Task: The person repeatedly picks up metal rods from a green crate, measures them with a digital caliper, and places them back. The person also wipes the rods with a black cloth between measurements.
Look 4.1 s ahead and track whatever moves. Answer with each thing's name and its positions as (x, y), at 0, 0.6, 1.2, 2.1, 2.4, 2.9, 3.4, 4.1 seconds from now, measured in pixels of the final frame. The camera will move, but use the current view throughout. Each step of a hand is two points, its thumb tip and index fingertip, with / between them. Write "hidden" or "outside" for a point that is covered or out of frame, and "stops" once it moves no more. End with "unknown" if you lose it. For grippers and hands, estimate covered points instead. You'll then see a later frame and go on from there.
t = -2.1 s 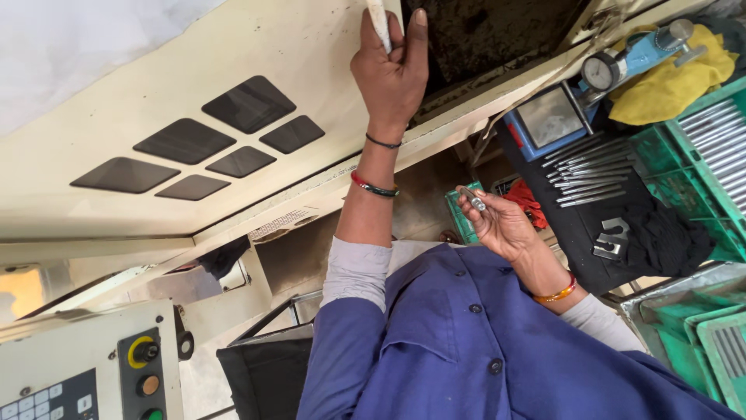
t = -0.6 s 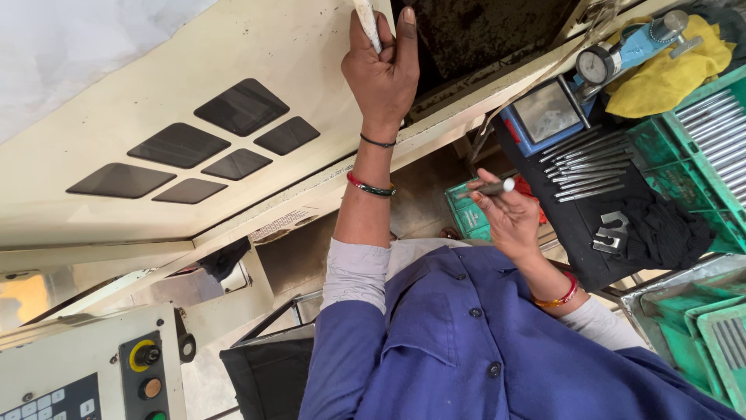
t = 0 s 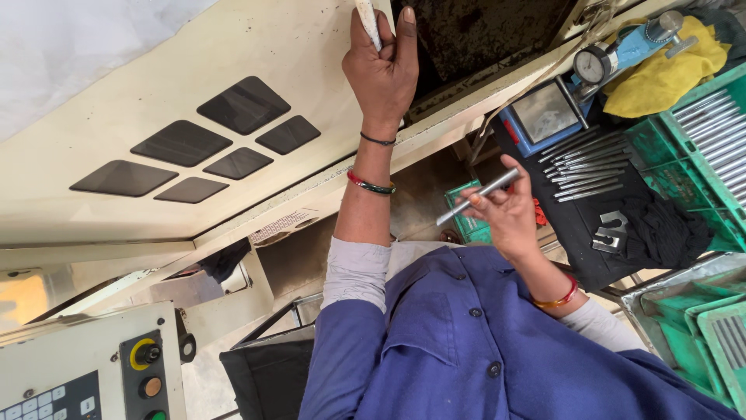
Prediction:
steel rod: (478, 196) (479, 202) (449, 181) (455, 190) (461, 184) (475, 188) (472, 194) (479, 208)
left hand: (406, 14)/(392, 23) (433, 79)/(372, 35) (448, 186)/(446, 171) (453, 192)/(454, 181) (451, 169)/(453, 159) outside outside/(453, 2) outside/(463, 13)
right hand: (478, 199)/(497, 167) (487, 190)/(472, 189) (453, 164)/(442, 170) (458, 171)/(448, 175) (463, 169)/(455, 171) (479, 173)/(469, 172) (477, 178)/(469, 175) (485, 192)/(480, 185)

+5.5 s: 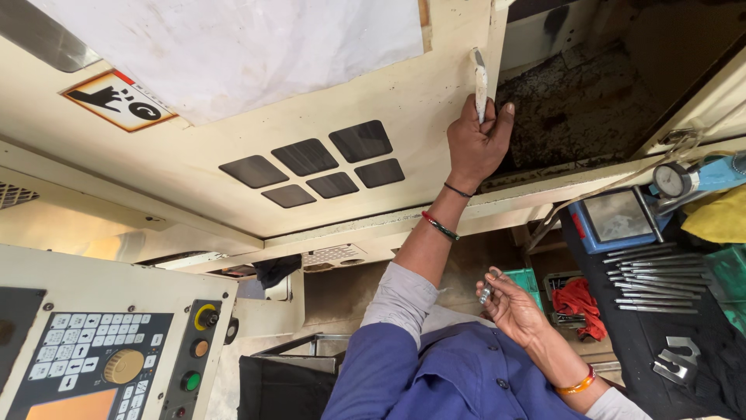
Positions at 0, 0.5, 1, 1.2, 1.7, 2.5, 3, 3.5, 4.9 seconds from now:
cream sliding machine door: (295, 120) (295, 120) (295, 120) (295, 120) (295, 120) (295, 120) (257, 114) (222, 121) outside
steel rod: (486, 292) (483, 293) (484, 291) (490, 292) (490, 292) (488, 293) (481, 294) (473, 285) (267, 56)
left hand: (510, 105)/(489, 122) (508, 105)/(487, 121) (508, 104)/(488, 119) (514, 105)/(493, 119) (514, 101)/(492, 117) (511, 104)/(490, 118) (473, 105)/(457, 117) (426, 107)/(412, 124) (128, 65)/(136, 84)
right hand: (494, 279)/(493, 272) (491, 278)/(491, 270) (493, 276)/(492, 268) (497, 276)/(498, 270) (494, 275)/(496, 269) (492, 277)/(494, 272) (486, 277)/(488, 273) (477, 268)/(480, 265) (252, 16)/(287, 29)

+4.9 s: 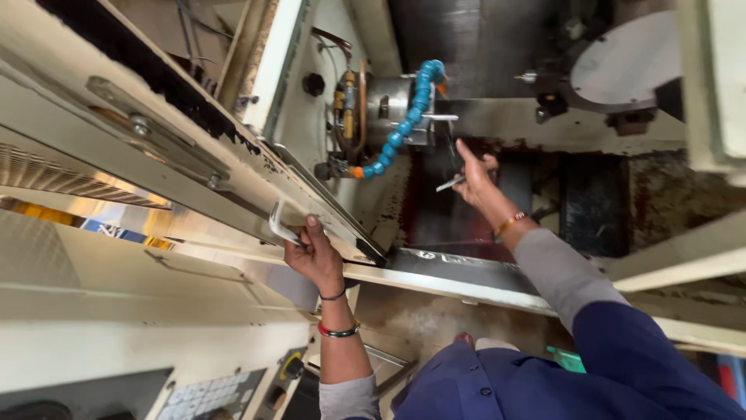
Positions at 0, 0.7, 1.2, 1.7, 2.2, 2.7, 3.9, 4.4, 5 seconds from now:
cream sliding machine door: (163, 175) (172, 153) (167, 158) (168, 163) (169, 166) (160, 182) (363, 313) (343, 380) outside
steel rod: (452, 183) (462, 100) (449, 102) (431, 100) (434, 101) (435, 122) hidden hidden hidden
steel rod: (441, 118) (450, 125) (434, 129) (415, 139) (427, 153) (440, 191) outside outside outside
left hand: (311, 218)/(312, 242) (314, 197)/(317, 218) (311, 199)/(314, 219) (310, 201)/(313, 220) (312, 204)/(313, 224) (313, 231)/(312, 250) (412, 315)/(403, 306) outside outside
right hand: (458, 137)/(484, 149) (475, 85)/(471, 86) (450, 93)/(477, 86) (425, 95)/(446, 83) (425, 118)/(449, 96) (429, 156)/(447, 131) outside outside/(426, 408) outside

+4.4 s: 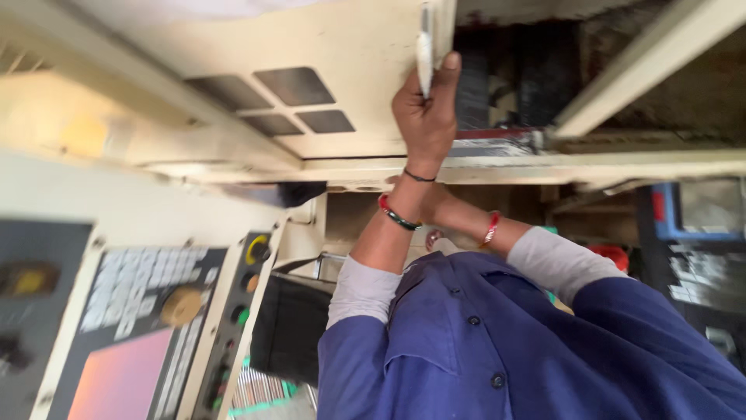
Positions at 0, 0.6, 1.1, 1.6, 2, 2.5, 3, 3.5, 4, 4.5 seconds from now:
cream sliding machine door: (286, 47) (443, 54) (548, 68) (618, 59) stops
steel rod: (474, 255) (684, 250) outside outside outside outside outside outside outside outside
left hand: (452, 62)/(449, 91) (711, 77)/(648, 119) outside/(737, 120) outside outside outside outside outside outside outside/(729, 103)
right hand: (395, 195)/(388, 179) (698, 246)/(705, 245) outside outside outside outside outside outside outside outside

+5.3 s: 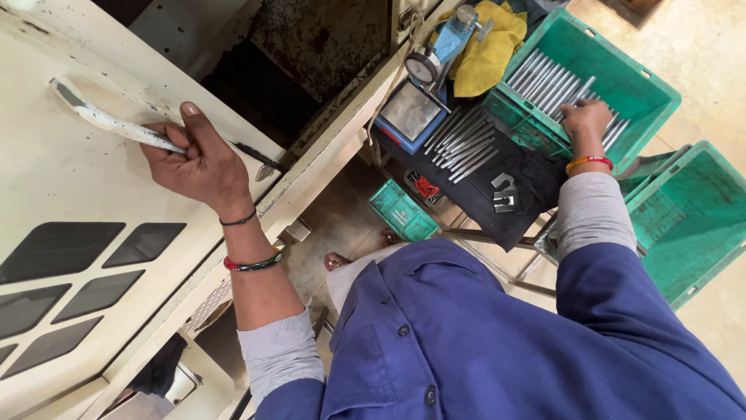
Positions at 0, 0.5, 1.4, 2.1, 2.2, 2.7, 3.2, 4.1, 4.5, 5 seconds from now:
black cloth: (541, 177) (541, 177) (539, 181) (402, 189) (393, 219) (354, 268) (337, 328) (288, 379) (325, 332) (302, 344)
left hand: (183, 104)/(187, 143) (181, 107)/(185, 144) (176, 115)/(175, 152) (346, 172)/(284, 156) (393, 203)/(373, 195) (352, 261)/(342, 246) (318, 314)/(318, 287) (307, 342)/(334, 302) (361, 348)/(370, 323) (295, 396)/(286, 331)
right hand: (559, 100)/(577, 98) (552, 102)/(569, 105) (525, 186)/(542, 184) (415, 188)/(414, 174) (386, 221)/(380, 199) (347, 279)/(341, 248) (354, 323)/(334, 312) (329, 382)/(290, 337) (337, 315)/(318, 301) (338, 279)/(319, 284)

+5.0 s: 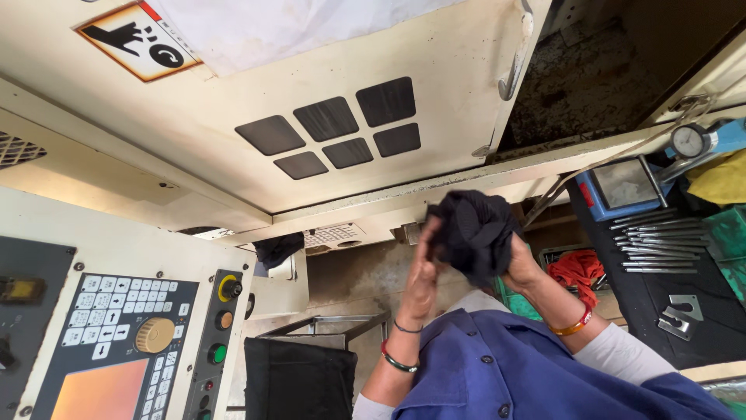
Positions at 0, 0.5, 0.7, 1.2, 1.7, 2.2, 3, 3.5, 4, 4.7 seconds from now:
black cloth: (473, 233) (464, 275) (457, 271) (401, 235) (499, 296) (501, 308) (467, 278) (439, 268) (447, 261) (430, 277)
left hand: (436, 270)/(443, 232) (460, 258)/(461, 264) (449, 254)/(460, 257) (385, 233)/(385, 214) (501, 279)/(495, 256) (507, 296)/(502, 270) (492, 272)/(488, 252) (440, 254)/(461, 244) (468, 270)/(462, 245) (456, 273)/(456, 269)
right hand: (494, 234)/(473, 230) (455, 276)/(444, 270) (450, 279)/(440, 261) (456, 283)/(467, 203) (441, 255)/(421, 241) (454, 276)/(434, 255) (493, 354)/(442, 255) (509, 363)/(470, 309) (475, 367)/(462, 304) (513, 316)/(455, 334)

